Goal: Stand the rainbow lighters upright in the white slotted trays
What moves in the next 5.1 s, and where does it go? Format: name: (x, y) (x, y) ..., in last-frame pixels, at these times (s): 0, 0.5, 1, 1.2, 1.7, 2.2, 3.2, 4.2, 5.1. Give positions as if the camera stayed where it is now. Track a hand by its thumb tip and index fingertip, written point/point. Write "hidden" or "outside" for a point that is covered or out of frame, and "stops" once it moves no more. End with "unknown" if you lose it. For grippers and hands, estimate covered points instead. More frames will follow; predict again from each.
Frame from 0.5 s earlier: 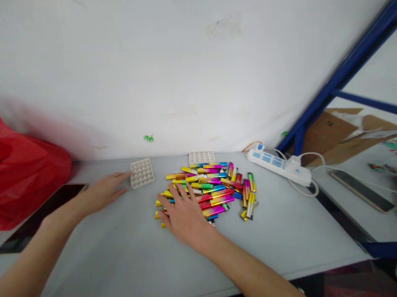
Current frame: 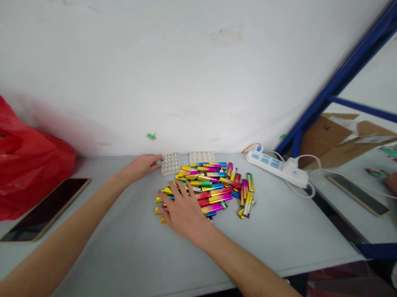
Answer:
white slotted tray: (170, 163) (158, 163) (182, 158) (187, 158) (180, 156) (193, 152) (141, 193) (148, 193) (147, 193)
blue and gold lighter: hidden hidden hidden hidden hidden hidden (217, 162) (184, 158) (174, 186)
left hand: (163, 165)/(163, 163) (152, 171)/(148, 171) (178, 164)/(178, 163) (185, 161)/(185, 159) (193, 161)/(191, 164) (180, 155)/(180, 159) (127, 210)/(132, 189) (135, 206)/(142, 186) (135, 206)/(140, 186)
right hand: (157, 207)/(158, 193) (157, 207)/(159, 193) (158, 206)/(160, 194) (158, 206)/(160, 194) (157, 207)/(159, 193) (179, 180)/(181, 185) (221, 163)/(218, 159) (189, 155)/(195, 150) (170, 185)/(180, 196)

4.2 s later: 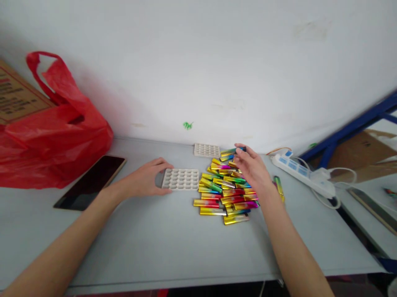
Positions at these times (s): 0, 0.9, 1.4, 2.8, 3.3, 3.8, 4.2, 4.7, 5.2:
blue and gold lighter: (233, 152) (221, 178) (220, 178) (166, 167) stops
blue and gold lighter: (227, 158) (227, 158) (227, 158) (227, 158) (227, 159) (224, 155) (233, 147) (223, 154) (218, 177)
left hand: (171, 190)/(174, 172) (170, 190)/(172, 172) (171, 190)/(173, 172) (168, 196)/(163, 177) (168, 193)/(162, 175) (167, 186)/(161, 173) (166, 189)/(161, 172) (168, 191)/(164, 176) (169, 191)/(162, 176)
right hand: (235, 149)/(236, 145) (210, 175)/(220, 188) (207, 173)/(217, 187) (160, 172)/(170, 173) (227, 160)/(228, 162) (228, 159)/(224, 156) (236, 151)/(236, 148) (218, 153)/(217, 159) (207, 170)/(215, 185)

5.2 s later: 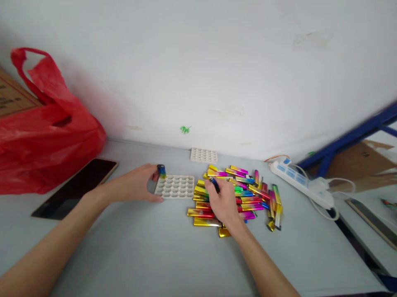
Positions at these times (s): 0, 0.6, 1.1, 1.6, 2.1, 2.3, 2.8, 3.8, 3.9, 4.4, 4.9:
blue and gold lighter: (215, 185) (211, 184) (176, 185) (163, 174) stops
green and gold lighter: hidden hidden hidden hidden (235, 185) (236, 184) (236, 180) (221, 183) (220, 184) (216, 187) (212, 184)
right hand: (203, 178)/(211, 195) (201, 178)/(204, 190) (167, 179)/(181, 192) (154, 179)/(165, 177) (229, 186)/(225, 184) (241, 190)/(236, 185) (242, 186)/(238, 185) (220, 166)/(220, 190) (218, 167)/(220, 193) (214, 171)/(218, 196) (212, 173)/(209, 193)

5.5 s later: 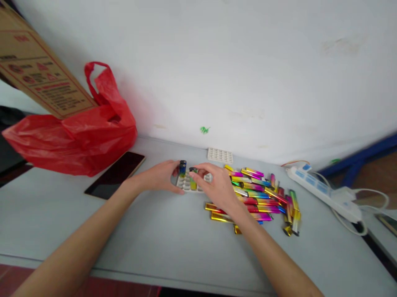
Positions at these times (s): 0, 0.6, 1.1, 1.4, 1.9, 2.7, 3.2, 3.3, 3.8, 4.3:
white slotted tray: (194, 182) (191, 184) (193, 181) (196, 181) (203, 181) (217, 185) (222, 187) stops
blue and gold lighter: (183, 164) (183, 164) (183, 164) (183, 164) (194, 163) (210, 166) (216, 168) stops
blue and gold lighter: (182, 170) (182, 170) (182, 170) (182, 170) (192, 167) (208, 169) (214, 172) stops
green and gold lighter: (194, 178) (182, 175) (181, 173) (181, 173) (190, 172) (206, 176) (213, 179) stops
silver and gold lighter: hidden hidden hidden (240, 178) (242, 179) (259, 178) (262, 179) (261, 180) (259, 183) (257, 183)
left hand: (184, 193)/(180, 175) (183, 191)/(180, 176) (182, 191)/(177, 174) (186, 189)/(179, 173) (194, 190)/(187, 174) (209, 193)/(201, 178) (215, 196)/(204, 183) (215, 196)/(205, 183) (212, 198)/(207, 180) (213, 198)/(208, 180)
right hand: (190, 173)/(190, 172) (182, 174)/(184, 171) (225, 170)/(223, 170) (244, 181)/(241, 177) (246, 181)/(243, 180) (264, 167)/(254, 174) (255, 170)/(257, 186) (252, 171)/(258, 190) (250, 174)/(258, 192) (249, 176)/(253, 189)

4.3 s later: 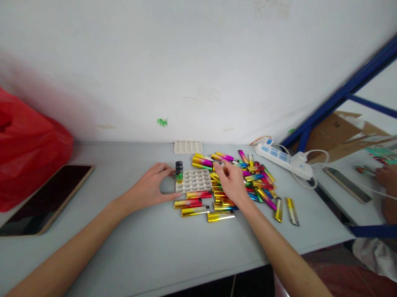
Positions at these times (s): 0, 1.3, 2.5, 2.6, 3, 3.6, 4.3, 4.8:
silver and gold lighter: (223, 168) (177, 181) stops
red and gold lighter: (198, 195) (200, 196) (198, 193) (204, 186) (210, 176) (213, 183) (210, 181) (196, 187)
right hand: (214, 163)/(220, 175) (207, 199)/(208, 199) (203, 193)/(203, 190) (203, 184)/(205, 180) (204, 172)/(205, 177) (208, 169)/(215, 191) (207, 167)/(202, 186) (194, 183)/(195, 181)

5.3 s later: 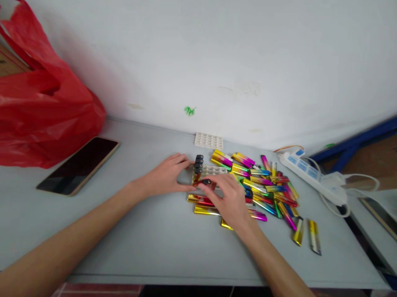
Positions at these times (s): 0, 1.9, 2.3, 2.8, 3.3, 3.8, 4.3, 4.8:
red and gold lighter: (201, 182) (194, 179) stops
green and gold lighter: hidden (241, 172) (238, 181) (237, 181) (231, 176) (215, 167) (206, 165) (205, 163)
right hand: (200, 185)/(201, 182) (234, 169)/(237, 185) (228, 175)/(234, 191) (227, 175)/(233, 189) (225, 175)/(226, 183) (215, 169)/(212, 170) (213, 168)/(212, 165) (240, 168)/(238, 167)

